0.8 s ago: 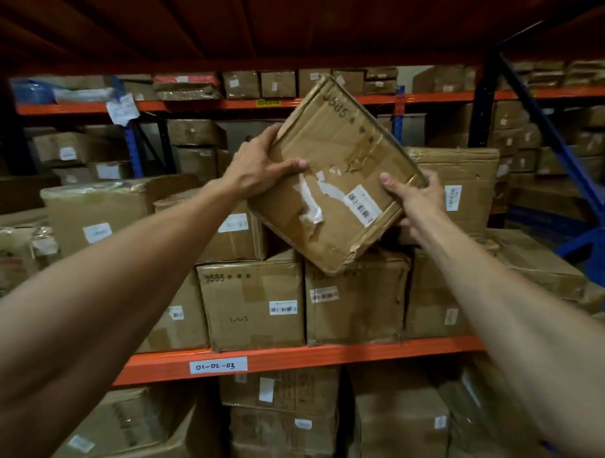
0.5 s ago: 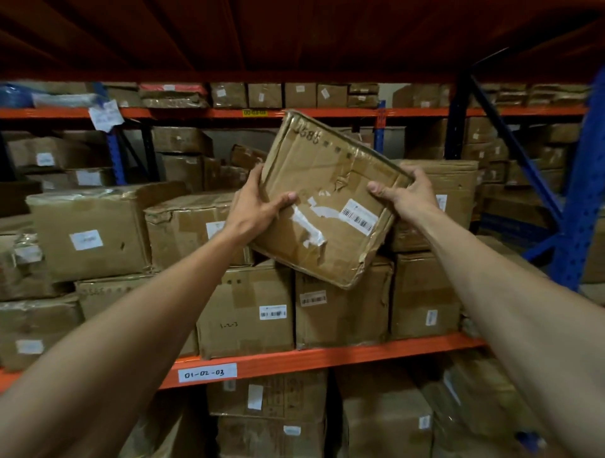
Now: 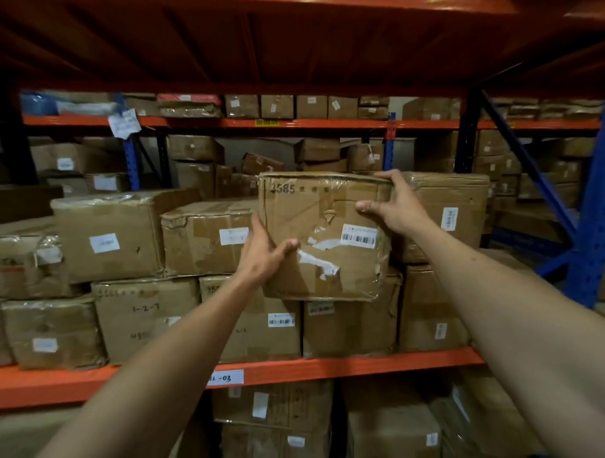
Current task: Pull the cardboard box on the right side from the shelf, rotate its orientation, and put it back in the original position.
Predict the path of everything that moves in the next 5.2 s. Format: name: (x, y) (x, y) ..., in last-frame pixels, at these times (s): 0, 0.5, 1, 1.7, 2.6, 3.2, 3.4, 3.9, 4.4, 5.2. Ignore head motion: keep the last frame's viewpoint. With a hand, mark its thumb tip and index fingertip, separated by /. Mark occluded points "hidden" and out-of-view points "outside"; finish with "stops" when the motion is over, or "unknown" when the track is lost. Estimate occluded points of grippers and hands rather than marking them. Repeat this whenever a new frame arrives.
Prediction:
cardboard box marked 3585 with torn label: (324, 236) (332, 235) (323, 227) (314, 226) (285, 223) stops
cardboard box with barcode label and small hole: (444, 215) (444, 215) (444, 215) (444, 215) (444, 215) (437, 218) (448, 221) (493, 232) (483, 231) (464, 222)
left hand: (303, 241)/(260, 206) (290, 261)/(321, 180) (290, 252)/(321, 185) (290, 250)/(312, 184) (424, 277)/(402, 211) (430, 237)/(399, 213) (437, 241)/(408, 216) (486, 250)/(443, 193) (483, 244)/(529, 173) (467, 245)/(450, 179)
right hand: (352, 204)/(373, 176) (343, 285)/(346, 214) (335, 268)/(338, 206) (331, 263)/(332, 206) (467, 240)/(496, 186) (456, 227)/(471, 213) (468, 229)/(482, 214) (521, 244)/(534, 226) (511, 266)/(529, 268) (499, 218)/(513, 186)

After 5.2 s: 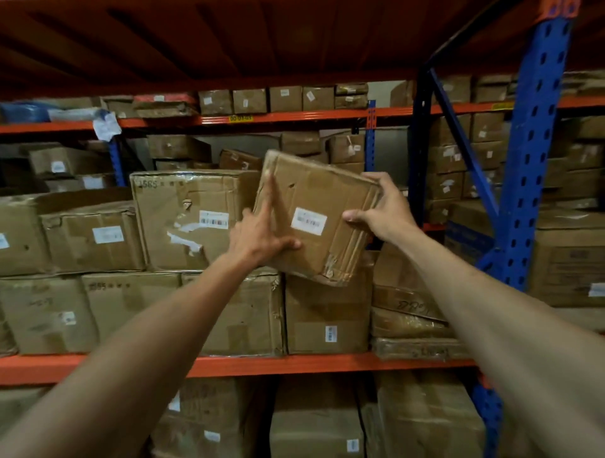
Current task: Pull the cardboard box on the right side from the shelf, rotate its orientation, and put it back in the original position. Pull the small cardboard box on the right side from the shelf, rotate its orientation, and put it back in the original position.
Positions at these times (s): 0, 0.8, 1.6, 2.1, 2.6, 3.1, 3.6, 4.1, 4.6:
cardboard box with barcode label and small hole: (315, 218) (290, 222) (291, 218) (286, 216) stops
small flat cardboard box marked 7688: (406, 285) (406, 285) (406, 285) (406, 285) (406, 285) (429, 272) (439, 236) (415, 245) (424, 230)
left hand: (304, 244)/(268, 172) (280, 243)/(265, 174) (271, 246)/(268, 182) (358, 277)/(355, 211) (439, 299)/(412, 240) (429, 314)/(400, 268) (455, 250)/(422, 234) (441, 227)/(384, 214) (426, 227)/(379, 212)
right hand: (340, 214)/(361, 177) (312, 210)/(319, 176) (315, 216)/(325, 170) (434, 232)/(455, 199) (459, 277)/(481, 271) (447, 278)/(453, 285) (486, 231)/(477, 254) (432, 270)/(417, 278) (458, 233)/(456, 237)

